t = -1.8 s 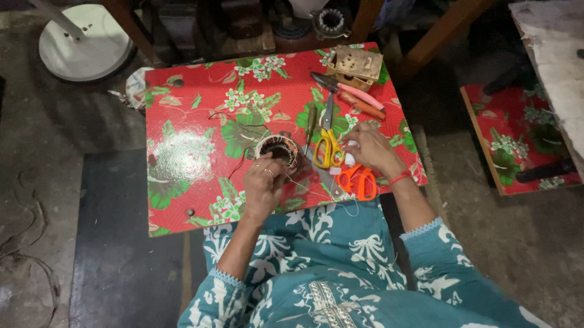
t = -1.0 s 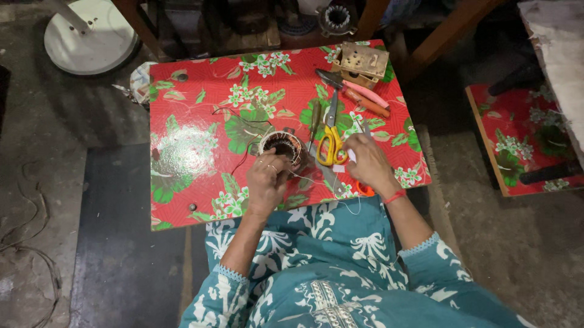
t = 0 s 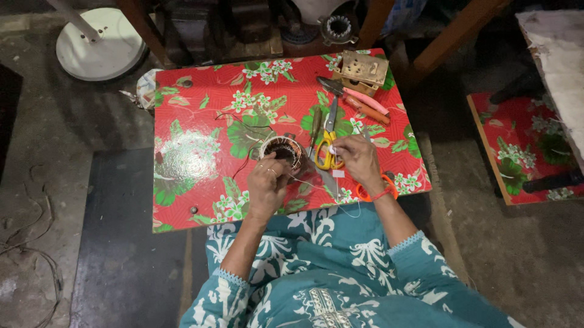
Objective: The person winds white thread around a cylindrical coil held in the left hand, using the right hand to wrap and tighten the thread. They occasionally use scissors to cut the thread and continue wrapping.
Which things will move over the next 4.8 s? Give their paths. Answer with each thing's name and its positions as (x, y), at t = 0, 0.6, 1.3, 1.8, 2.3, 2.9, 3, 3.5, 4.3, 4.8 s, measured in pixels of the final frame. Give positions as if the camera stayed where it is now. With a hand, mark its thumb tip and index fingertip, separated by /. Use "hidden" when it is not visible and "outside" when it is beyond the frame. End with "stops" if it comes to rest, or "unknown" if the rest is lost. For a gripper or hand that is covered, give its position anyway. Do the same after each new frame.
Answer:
white thread spool: (336, 150) (365, 145) (365, 145) hidden hidden hidden hidden hidden hidden hidden
orange-handled scissors: (367, 188) (367, 188) (367, 188) (367, 188) (367, 188) (354, 170) (357, 157) (358, 128) (392, 115) (355, 148)
white thread strand: (336, 195) (386, 92) (325, 186) (321, 185) (351, 216) (351, 216) (351, 216) (351, 216) (351, 216) hidden
right hand: (338, 149)/(335, 146) (386, 67)/(386, 76) (293, 260)/(289, 251) (328, 222)/(320, 203) (366, 184)/(376, 179) (353, 148)/(365, 151) (357, 139)/(365, 144) (362, 112)/(366, 101) (393, 93)/(394, 88) (350, 128)/(348, 124)

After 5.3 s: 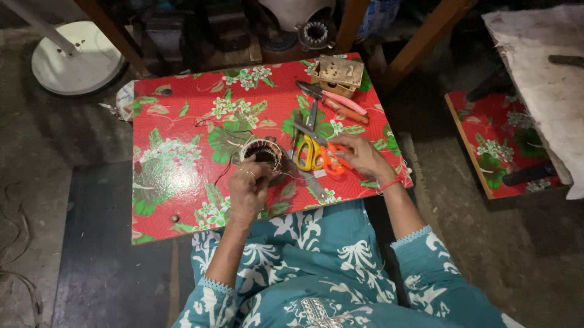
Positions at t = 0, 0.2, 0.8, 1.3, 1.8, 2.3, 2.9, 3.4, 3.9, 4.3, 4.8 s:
white thread strand: hidden hidden (329, 150) (333, 160) (335, 161) (327, 164) (329, 179) (334, 217) (328, 204) (317, 207) (337, 218)
right hand: (336, 156)/(327, 141) (335, 160)/(329, 146) (331, 149)/(335, 146) (338, 183)/(338, 155) (333, 176)/(341, 152) (335, 170)/(350, 175) (332, 190)/(341, 194) (347, 204)/(364, 200) (324, 174)/(333, 174) (324, 209)/(324, 206) (323, 152)/(334, 143)

